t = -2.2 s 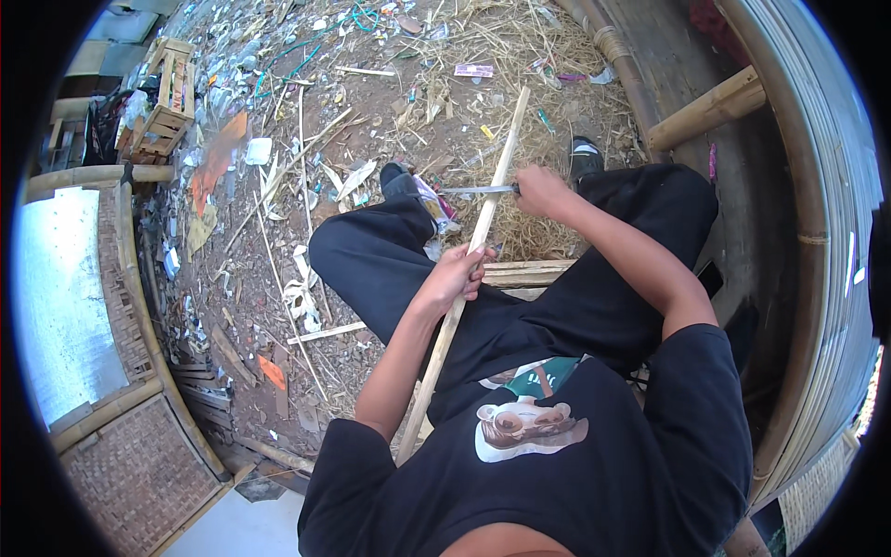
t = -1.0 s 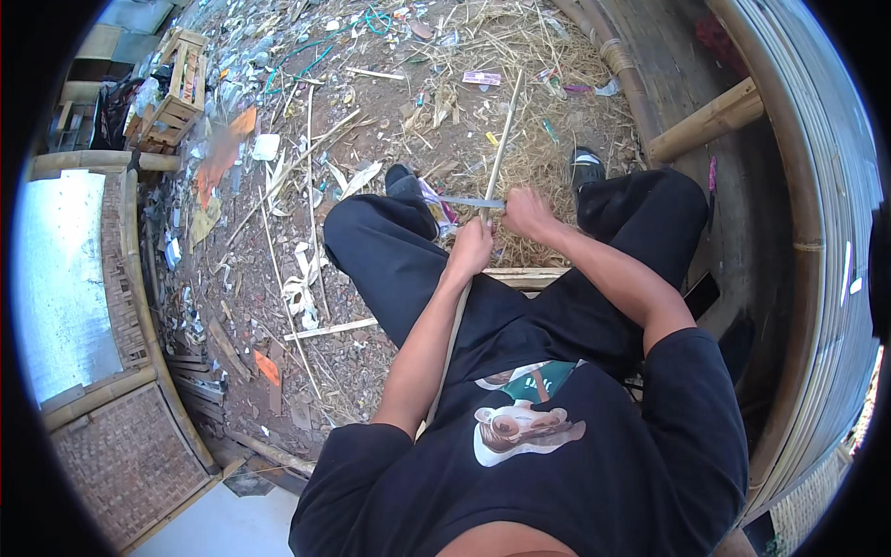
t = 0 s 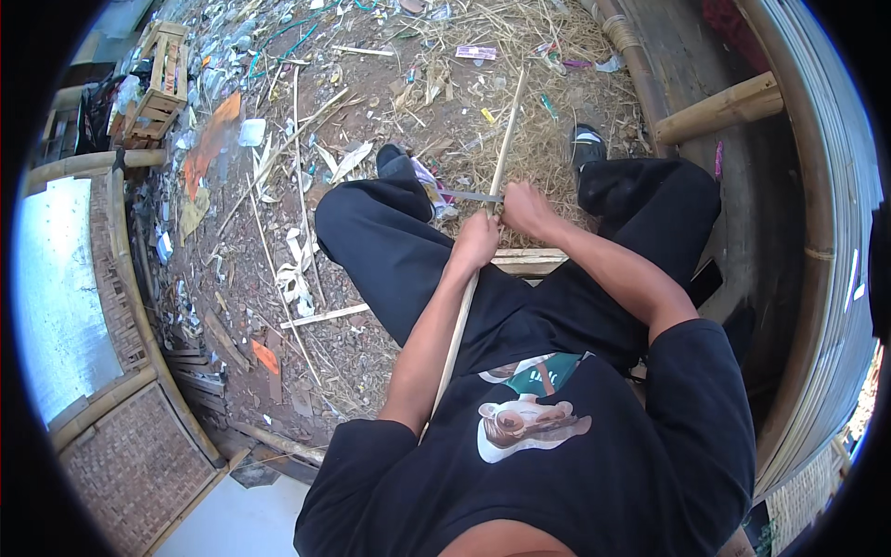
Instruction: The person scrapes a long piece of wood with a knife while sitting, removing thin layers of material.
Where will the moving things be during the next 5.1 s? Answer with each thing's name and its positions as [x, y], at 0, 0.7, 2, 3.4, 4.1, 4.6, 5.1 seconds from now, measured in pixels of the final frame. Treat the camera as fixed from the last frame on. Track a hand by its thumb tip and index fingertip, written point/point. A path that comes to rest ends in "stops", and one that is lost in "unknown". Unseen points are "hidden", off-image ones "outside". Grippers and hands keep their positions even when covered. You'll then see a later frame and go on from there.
long pale bamboo strip: [482, 244] [476, 245] [468, 249] [471, 272] [456, 249] stops
knife with dark handle: [489, 198] [488, 187] [495, 161] [518, 161] [505, 133] [508, 139] [485, 170]
left hand: [495, 211]/[488, 220] [491, 216]/[482, 220] [477, 241]/[480, 252] [479, 271]/[475, 281] [459, 265]/[464, 273] [462, 258]/[469, 265] [464, 255]/[470, 265]
right hand: [510, 206]/[516, 201] [513, 177]/[513, 179] [519, 171]/[523, 167] [532, 152]/[532, 156] [529, 125]/[528, 117] [520, 139]/[529, 138] [509, 167]/[516, 165]

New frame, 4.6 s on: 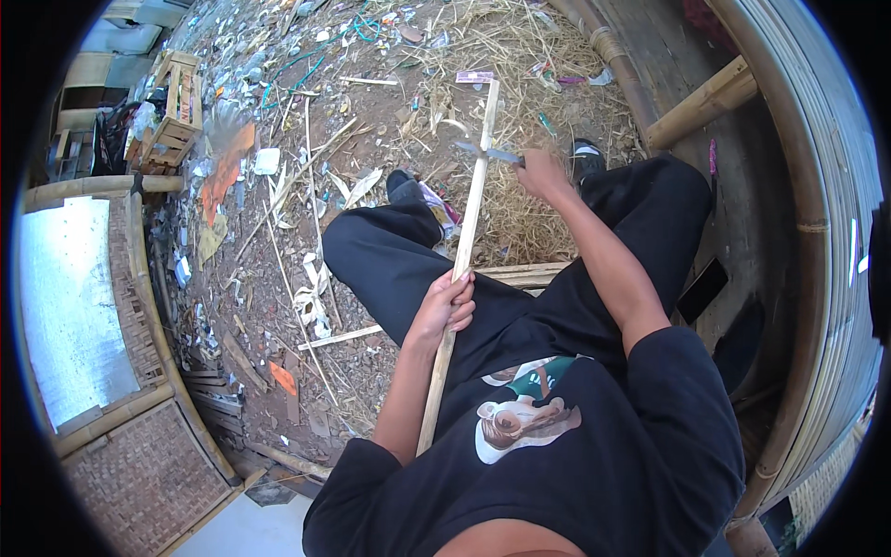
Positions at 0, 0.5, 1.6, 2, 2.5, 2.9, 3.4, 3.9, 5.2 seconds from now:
long pale bamboo strip: [464, 262] [465, 256] [465, 250] [457, 241] [470, 235] [477, 231] [484, 235] [506, 241] [484, 240]
knife with dark handle: [508, 157] [488, 188] [563, 145] [506, 146] [496, 167] [491, 188] [505, 169] [549, 132] [497, 179]
left hand: [467, 270]/[474, 276] [469, 267]/[475, 276] [467, 248]/[482, 254] [469, 209]/[476, 217] [487, 209]/[486, 213] [495, 202]/[489, 209] [500, 212]/[495, 221] [518, 236]/[514, 240] [493, 229]/[495, 241]
right hand: [519, 157]/[528, 155] [510, 184]/[516, 181] [578, 160]/[582, 153] [527, 154]/[532, 155] [514, 174]/[522, 171] [515, 189]/[516, 187] [523, 184]/[525, 178] [559, 149]/[562, 149] [525, 182]/[528, 179]

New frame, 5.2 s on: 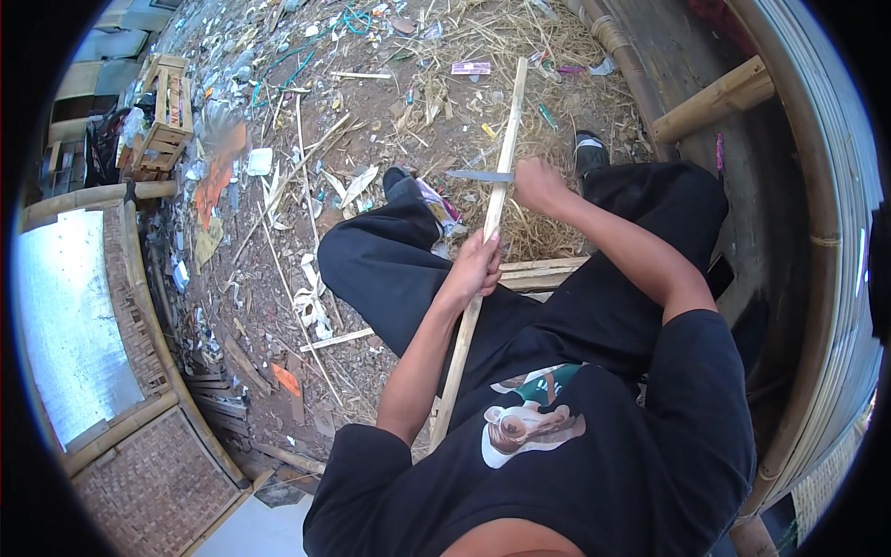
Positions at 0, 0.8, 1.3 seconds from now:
long pale bamboo strip: [487, 244] [483, 262] [484, 247]
knife with dark handle: [498, 177] [540, 138] [508, 151]
left hand: [496, 232]/[499, 244] [491, 257]/[490, 267] [495, 252]/[494, 263]
right hand: [527, 179]/[530, 176] [553, 161]/[555, 161] [536, 155]/[536, 151]

